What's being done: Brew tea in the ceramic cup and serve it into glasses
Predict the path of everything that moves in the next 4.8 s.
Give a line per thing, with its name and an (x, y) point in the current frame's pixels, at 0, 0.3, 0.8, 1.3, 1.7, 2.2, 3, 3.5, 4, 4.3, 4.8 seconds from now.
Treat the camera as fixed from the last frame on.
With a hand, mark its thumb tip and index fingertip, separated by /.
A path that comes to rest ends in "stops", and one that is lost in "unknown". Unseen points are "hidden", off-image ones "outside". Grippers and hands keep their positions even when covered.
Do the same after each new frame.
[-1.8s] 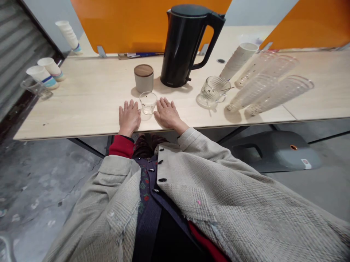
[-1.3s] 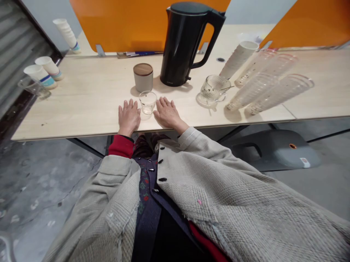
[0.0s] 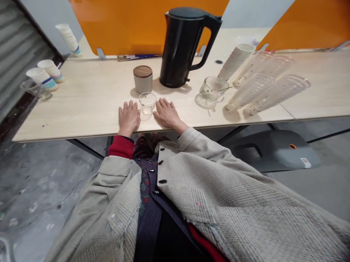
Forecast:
small gold spoon: (219, 91) (219, 91) (219, 91) (219, 91) (219, 91) (219, 91) (229, 79) (176, 85) (152, 100) (153, 99) (152, 102)
right hand: (155, 112)/(157, 102) (155, 112)/(157, 102) (155, 112)/(157, 102) (153, 112)/(156, 102) (153, 112)/(155, 102) (230, 84)/(243, 76) (248, 78)/(238, 82) (194, 81)/(188, 85) (154, 92)/(154, 99) (154, 89)/(155, 97) (155, 90)/(157, 97)

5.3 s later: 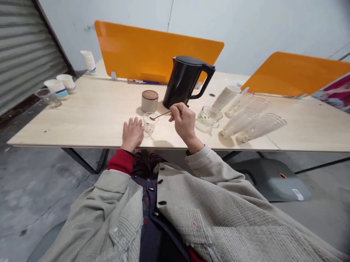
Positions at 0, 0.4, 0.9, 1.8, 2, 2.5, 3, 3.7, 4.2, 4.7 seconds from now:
small gold spoon: (162, 114) (161, 116) (176, 107) (216, 116) (216, 116) stops
right hand: (172, 104)/(170, 112) (171, 100)/(171, 109) (192, 97)/(187, 104) (220, 114)/(227, 111) (201, 120)/(208, 110) (149, 130)/(151, 120) (156, 130)/(158, 118) (159, 129)/(162, 121) stops

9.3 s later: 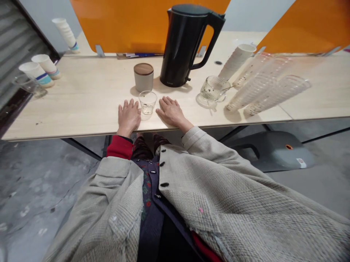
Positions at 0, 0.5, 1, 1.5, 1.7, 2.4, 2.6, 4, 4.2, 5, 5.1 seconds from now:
clear plastic cup: (147, 102) (147, 102) (147, 102) (148, 104) (149, 105) (125, 103) (60, 101) hidden (22, 102) stops
left hand: (139, 109)/(139, 103) (139, 109)/(139, 103) (147, 118)/(139, 97) (153, 115)/(146, 100) (152, 113)/(146, 103) (132, 108)/(122, 99) (76, 106)/(60, 100) unknown

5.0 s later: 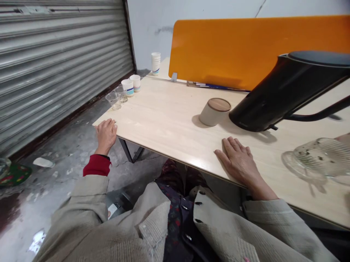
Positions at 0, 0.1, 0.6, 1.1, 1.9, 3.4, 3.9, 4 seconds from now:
right hand: (217, 149)/(221, 140) (217, 149)/(221, 140) (217, 149)/(220, 141) (217, 149)/(220, 140) (216, 149)/(217, 141) outside outside outside

